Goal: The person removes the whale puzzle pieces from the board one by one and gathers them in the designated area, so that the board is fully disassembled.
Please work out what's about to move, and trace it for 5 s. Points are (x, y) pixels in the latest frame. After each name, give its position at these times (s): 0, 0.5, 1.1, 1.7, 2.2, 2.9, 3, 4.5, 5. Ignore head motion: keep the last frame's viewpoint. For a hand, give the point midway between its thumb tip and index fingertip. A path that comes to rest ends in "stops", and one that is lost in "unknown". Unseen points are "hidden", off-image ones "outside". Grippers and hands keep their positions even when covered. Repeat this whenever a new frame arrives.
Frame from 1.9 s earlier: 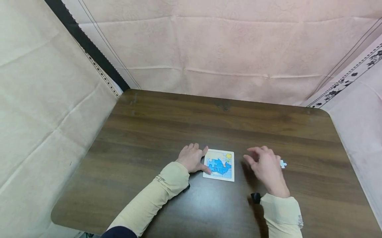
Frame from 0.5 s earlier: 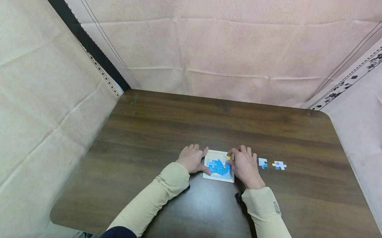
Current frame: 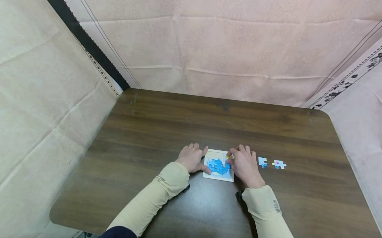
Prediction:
puzzle piece with yellow sun: (227, 157) (227, 156) (227, 157) (227, 157) (227, 157) (227, 156) (227, 156) (287, 156) (294, 165)
right hand: (226, 160) (225, 160) (225, 159) (225, 159) (225, 159) (225, 159) (225, 159) (286, 156) (296, 162)

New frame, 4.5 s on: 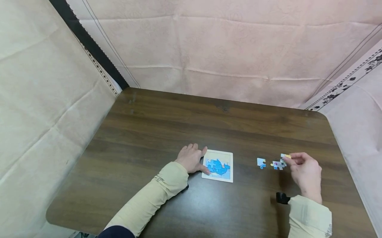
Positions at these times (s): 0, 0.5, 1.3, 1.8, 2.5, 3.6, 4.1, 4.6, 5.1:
puzzle piece with yellow sun: (285, 157) (292, 166) (291, 167) (292, 167) (291, 167) hidden (293, 168) stops
right hand: (285, 157) (294, 163) (291, 164) (291, 165) (291, 165) (270, 154) (220, 160) (209, 163) (208, 164)

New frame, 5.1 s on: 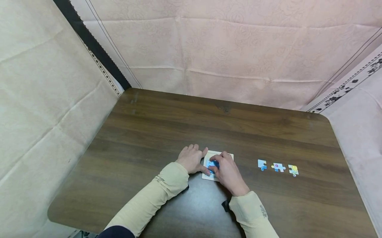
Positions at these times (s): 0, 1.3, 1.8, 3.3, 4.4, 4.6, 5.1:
blue whale-head puzzle piece: (211, 164) (212, 165) (215, 165) (263, 175) (263, 178) stops
right hand: (208, 165) (210, 167) (213, 166) (264, 172) (266, 178) stops

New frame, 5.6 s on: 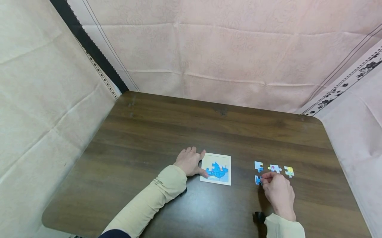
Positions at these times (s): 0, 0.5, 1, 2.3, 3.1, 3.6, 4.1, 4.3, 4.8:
right hand: (261, 179) (240, 168) (219, 163) (216, 168) stops

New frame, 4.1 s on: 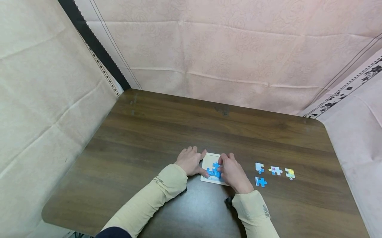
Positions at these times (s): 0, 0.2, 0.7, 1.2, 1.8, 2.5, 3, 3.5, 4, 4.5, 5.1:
blue whale-body puzzle piece: (216, 169) (216, 169) (217, 169) (216, 169) (222, 168) (280, 186) stops
right hand: (218, 168) (218, 168) (218, 168) (218, 169) (224, 166) (280, 180) (278, 182) (278, 184) (278, 184) (272, 174) (230, 167)

